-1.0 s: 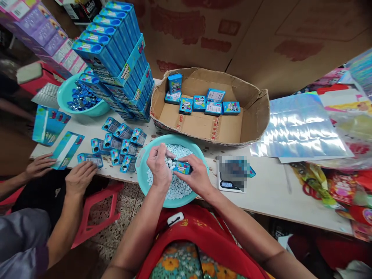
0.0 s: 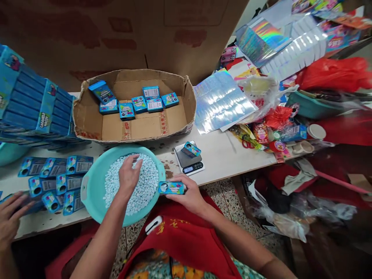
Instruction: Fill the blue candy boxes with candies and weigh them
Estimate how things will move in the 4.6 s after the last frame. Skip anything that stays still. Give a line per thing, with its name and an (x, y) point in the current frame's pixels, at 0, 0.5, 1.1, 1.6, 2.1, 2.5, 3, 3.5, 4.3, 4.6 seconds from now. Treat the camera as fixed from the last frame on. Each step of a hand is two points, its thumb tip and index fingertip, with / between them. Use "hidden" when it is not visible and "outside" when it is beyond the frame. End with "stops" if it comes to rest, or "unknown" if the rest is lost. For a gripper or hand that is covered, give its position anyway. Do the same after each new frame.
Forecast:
blue candy box: (171, 188) (203, 179) (187, 155) (187, 155) (187, 155) (187, 155) (187, 155) (185, 151) (130, 179) (122, 180)
blue candy box: (191, 150) (192, 148) (159, 174) (148, 179) (142, 180) (130, 179) (92, 152) (91, 157) stops
left hand: (143, 160)/(141, 156) (188, 151)/(189, 144) (146, 177)/(148, 165) (126, 183)/(127, 182) (117, 186)/(127, 180) (110, 189)/(118, 172) (90, 157)/(82, 158) (135, 178)/(138, 176) (110, 187)/(118, 180) (97, 187)/(102, 173)
right hand: (167, 196)/(170, 183) (198, 182)/(201, 174) (161, 181)/(166, 164) (142, 190)/(149, 179) (132, 187)/(137, 177) (121, 185)/(125, 170) (187, 164)/(191, 158) (182, 154)/(187, 148) (128, 186)/(126, 177) (120, 187)/(120, 177)

